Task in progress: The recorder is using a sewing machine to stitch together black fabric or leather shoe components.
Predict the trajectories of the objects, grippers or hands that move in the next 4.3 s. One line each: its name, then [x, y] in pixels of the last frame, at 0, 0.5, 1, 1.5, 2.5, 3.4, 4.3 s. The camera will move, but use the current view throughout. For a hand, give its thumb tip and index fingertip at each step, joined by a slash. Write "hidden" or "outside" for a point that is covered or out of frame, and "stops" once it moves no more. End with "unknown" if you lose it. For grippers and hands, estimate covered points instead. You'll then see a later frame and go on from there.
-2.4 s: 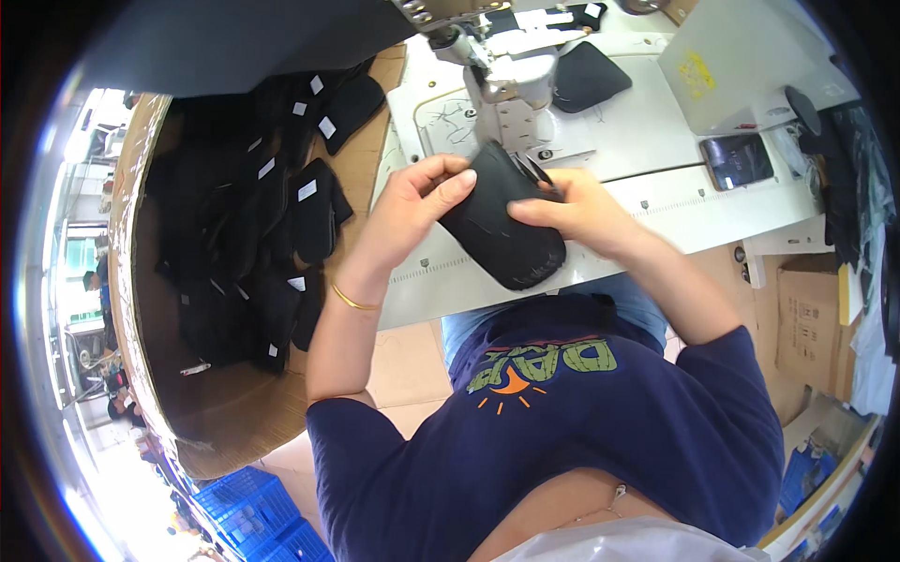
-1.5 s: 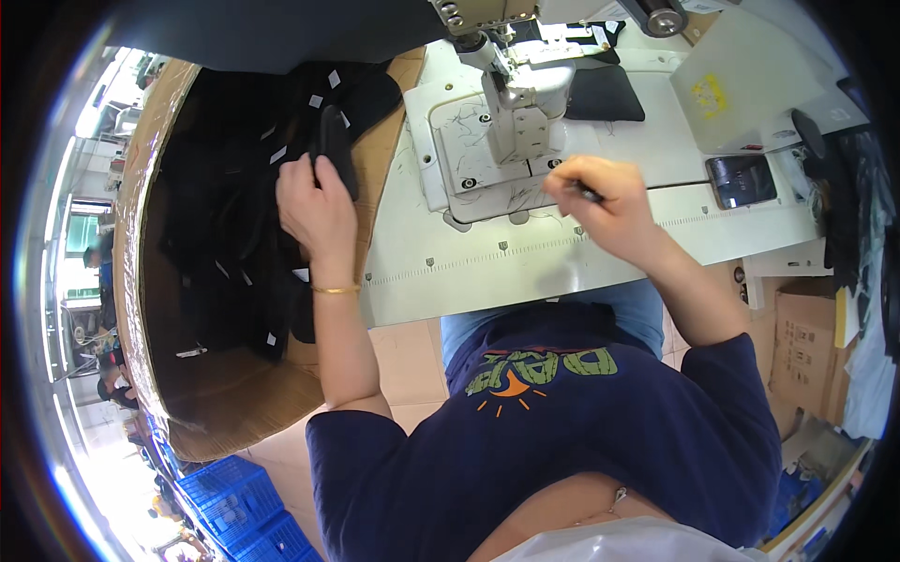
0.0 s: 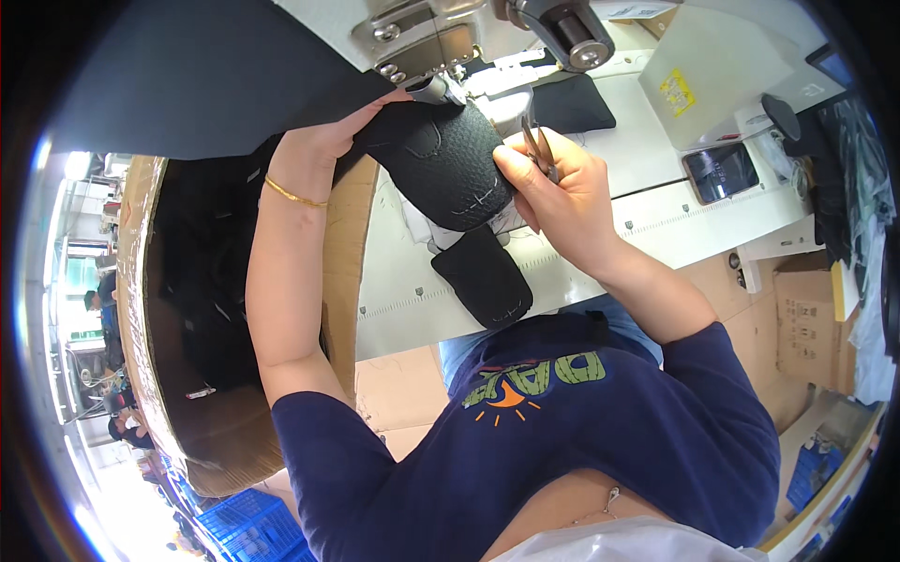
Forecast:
metal thread snips: [540, 149] [519, 161] [520, 141] [513, 130] [530, 120] [543, 130] [515, 270]
black padded shoe tongue: [442, 163] [433, 157] [436, 145] [401, 125] [437, 151] [439, 132] [462, 229]
left hand: [398, 92]/[402, 89] [314, 98]/[324, 93] [426, 159]/[443, 131] [430, 156]/[440, 125] [452, 199]/[475, 164] [441, 152]/[445, 126] [445, 194]/[458, 178]
right hand: [500, 155]/[502, 171] [484, 161]/[478, 188] [487, 143]/[488, 187] [476, 131]/[468, 155] [492, 125]/[497, 173] [518, 124]/[487, 141] [503, 271]/[507, 235]

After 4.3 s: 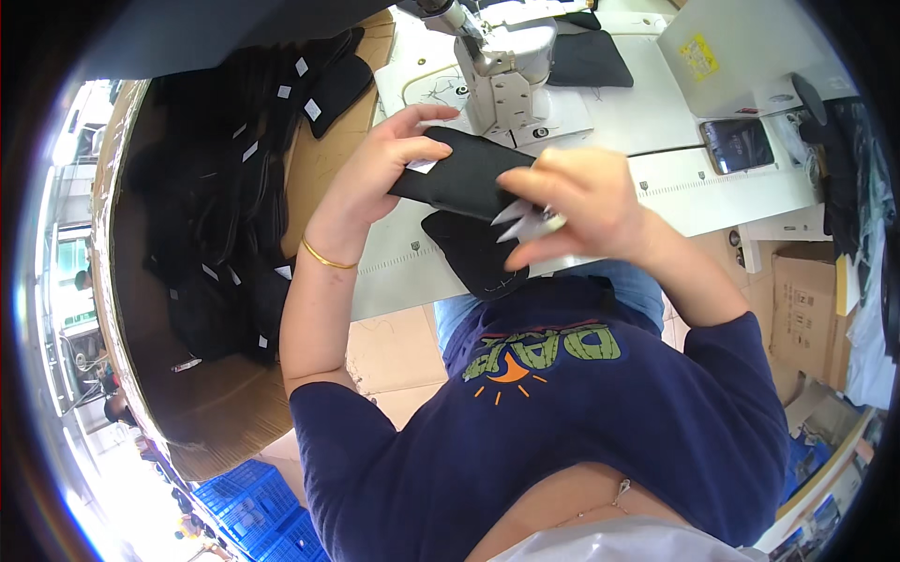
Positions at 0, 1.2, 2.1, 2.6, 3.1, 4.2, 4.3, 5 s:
metal thread snips: [526, 221] [642, 31] [553, 107] [546, 125] [525, 71] [537, 64] [543, 60] [548, 54]
black padded shoe tongue: [467, 174] [583, 58] [592, 73] stops
black padded shoe tongue: [474, 254] [483, 237] [451, 87] [460, 73] [456, 61] [446, 47] [456, 59] [452, 22]
left hand: [449, 136]/[462, 122] [469, 231]/[467, 197] [405, 38]/[423, 24] [438, 115]/[455, 90] [421, 88]/[449, 52] [446, 109]/[442, 73] [456, 120]/[459, 91] [489, 81]/[486, 53]
right hand: [513, 222]/[518, 181] [602, 36]/[604, 62] [509, 98]/[513, 142] [502, 119]/[507, 157] [492, 75]/[483, 111] [498, 62]/[490, 106] [504, 62]/[496, 106] [509, 50]/[504, 97]

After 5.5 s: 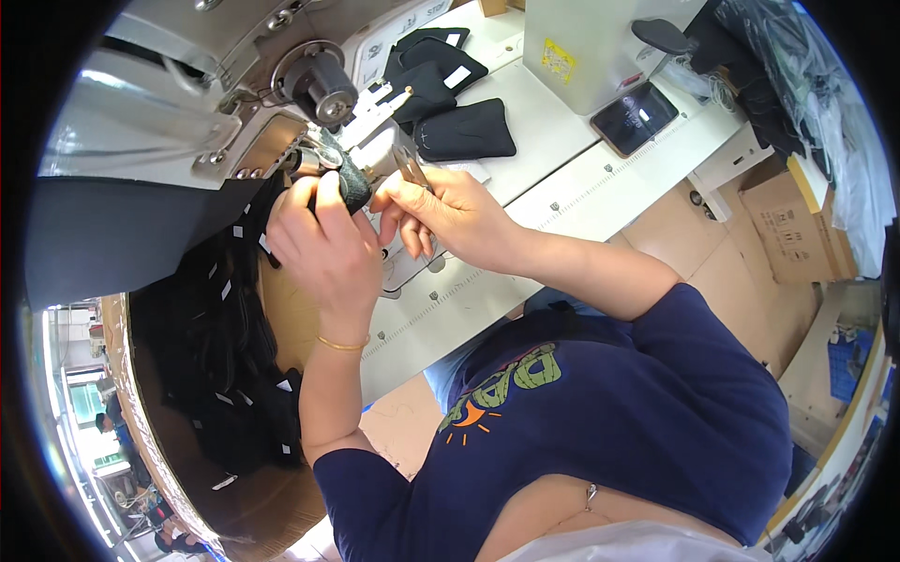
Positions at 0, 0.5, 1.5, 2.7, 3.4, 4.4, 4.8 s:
metal thread snips: [412, 171] [419, 249] hidden [496, 99] [448, 252] [423, 176] [425, 207]
black padded shoe tongue: [342, 180] [396, 292] [415, 268] hidden hidden hidden hidden
black padded shoe tongue: hidden hidden hidden hidden [269, 306] [360, 208] [345, 206]
black padded shoe tongue: hidden hidden hidden [319, 293] [365, 279] [409, 292] [409, 292]
bunch of black shoe tongues: hidden hidden hidden [269, 326] [286, 306] stops
left hand: [340, 193]/[330, 172] [373, 267]/[384, 242] [389, 262]/[400, 250] [339, 320]/[299, 287] [290, 309]/[251, 297] [311, 154]/[324, 143] [323, 200]/[282, 170]
right hand: [395, 180]/[379, 210] [412, 259]/[420, 234] [439, 206]/[442, 228] [473, 96]/[460, 106] [432, 262]/[414, 261] [379, 191]/[395, 210] [384, 217]/[405, 240]

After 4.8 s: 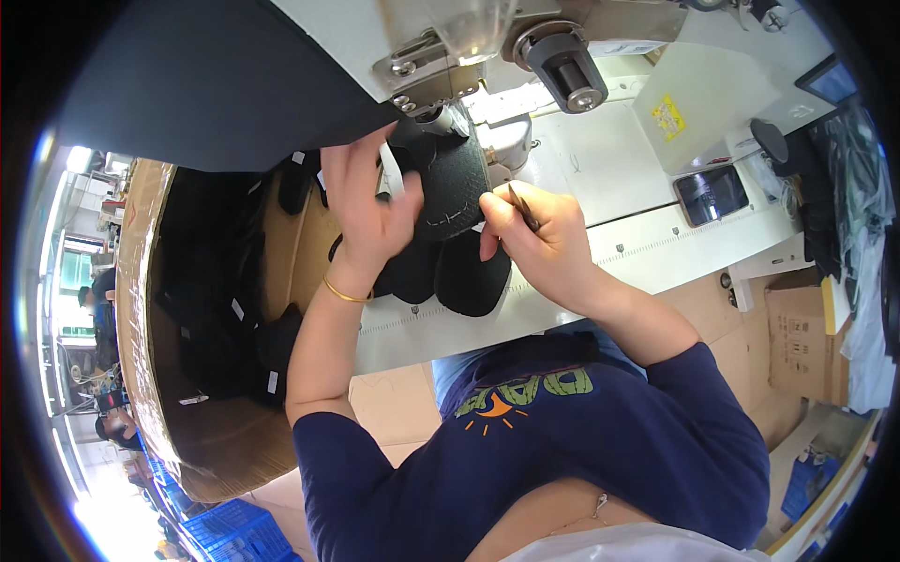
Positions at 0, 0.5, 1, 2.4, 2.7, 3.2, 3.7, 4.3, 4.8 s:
metal thread snips: [523, 208] [537, 185] [513, 167] [533, 151] [532, 150] [550, 175] [495, 234] [555, 255] [574, 255]
black padded shoe tongue: [447, 177] [446, 167] [434, 158] [425, 158] [422, 148] [447, 160] [453, 276] [476, 282] [497, 242]
left hand: [426, 162]/[393, 116] [434, 186]/[456, 163] [415, 171]/[442, 136] [469, 190]/[472, 167] [474, 179]/[471, 156] [441, 166]/[450, 138] [439, 232]/[457, 206] [460, 232]/[468, 235] [459, 219]/[476, 221]
right hand: [483, 203]/[490, 231] [492, 183]/[486, 212] [471, 167]/[467, 194] [488, 155]/[495, 198] [491, 153]/[488, 198] [524, 167]/[492, 182] [492, 242]/[494, 222] [520, 255]/[525, 246] [535, 264]/[545, 261]

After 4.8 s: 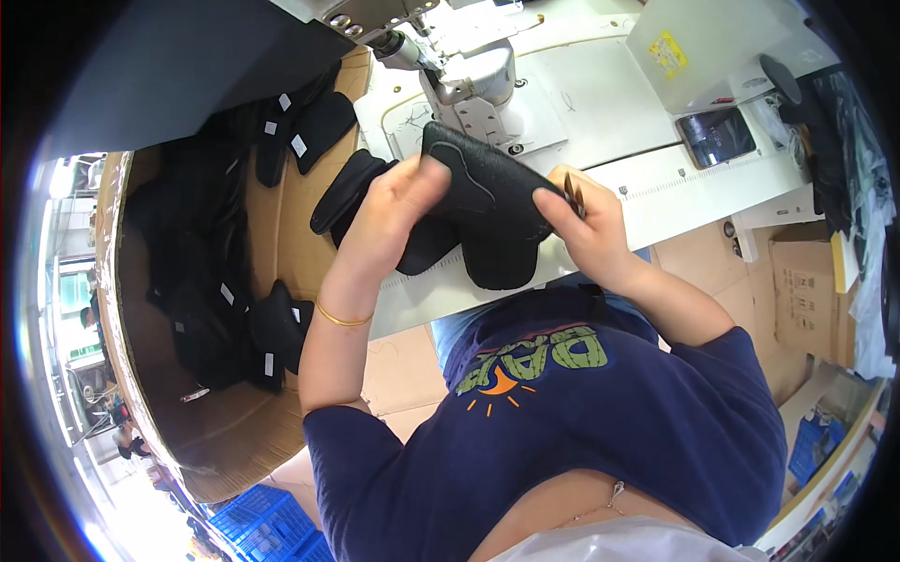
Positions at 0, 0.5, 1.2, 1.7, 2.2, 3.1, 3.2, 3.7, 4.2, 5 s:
metal thread snips: [574, 197] [522, 180] [587, 143] [531, 146] [515, 139] [514, 132] [514, 128] [493, 92] [502, 78] [512, 75]
black padded shoe tongue: [485, 187] [487, 224] [584, 192] hidden hidden hidden hidden hidden hidden hidden
black padded shoe tongue: [501, 254] [501, 254] [501, 254] [503, 221] [430, 143] [417, 115] [416, 111] [404, 101] [350, 106] [405, 117]
left hand: [440, 166]/[461, 166] [459, 198]/[481, 186] [505, 213]/[487, 143] [461, 217]/[475, 208] [394, 79]/[408, 73] [420, 151]/[424, 121] [411, 142]/[431, 114] [398, 118]/[413, 79] [433, 124]/[433, 94] [449, 159]/[449, 143]
right hand: [530, 209]/[542, 205] [525, 183]/[501, 177] [569, 173]/[563, 169] [534, 138]/[520, 149] [469, 150]/[481, 159] [469, 136]/[479, 180] [470, 129]/[478, 177] [450, 97]/[446, 135] [453, 94]/[464, 146] [462, 90]/[474, 140]

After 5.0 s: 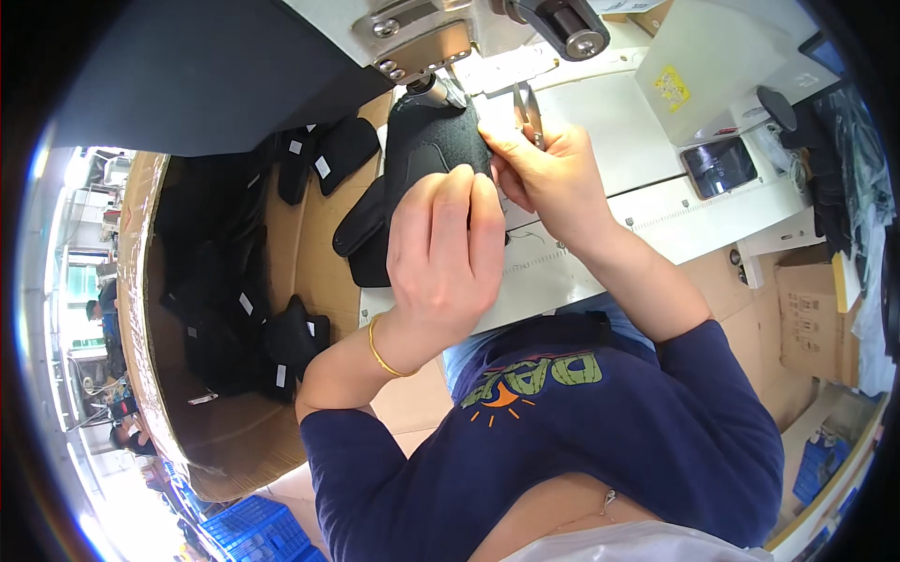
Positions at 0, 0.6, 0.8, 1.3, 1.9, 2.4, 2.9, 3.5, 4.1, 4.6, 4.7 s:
metal thread snips: [529, 117] [527, 118] [529, 120] [522, 183] [519, 282] [507, 204] [632, 83] [540, 221] [528, 129] [536, 176] [530, 180]
black padded shoe tongue: [436, 155] [411, 118] [432, 128] [415, 187] [460, 241] [481, 250] [575, 94] hidden hidden hidden hidden
black padded shoe tongue: [439, 265] [439, 265] [439, 265] [439, 265] [439, 265] [439, 265] [470, 280] [472, 252] [447, 160] [456, 153] [450, 150]
left hand: [470, 193]/[472, 179] [469, 147]/[466, 127] [456, 155]/[453, 131] [402, 172]/[387, 137] [437, 203]/[460, 185] [448, 218]/[470, 203] [459, 272]/[443, 211] [449, 237]/[441, 225] [406, 103]/[424, 95] [441, 171]/[426, 135] [436, 181]/[453, 157]
right hand: [483, 130]/[493, 176] [485, 126]/[499, 173] [490, 133]/[488, 174] [519, 183]/[508, 185] [506, 284]/[509, 239] [508, 204]/[499, 216] [601, 99]/[608, 97] [516, 241]/[505, 246] [475, 141]/[500, 165] [496, 177]/[508, 212] [492, 180]/[503, 218]

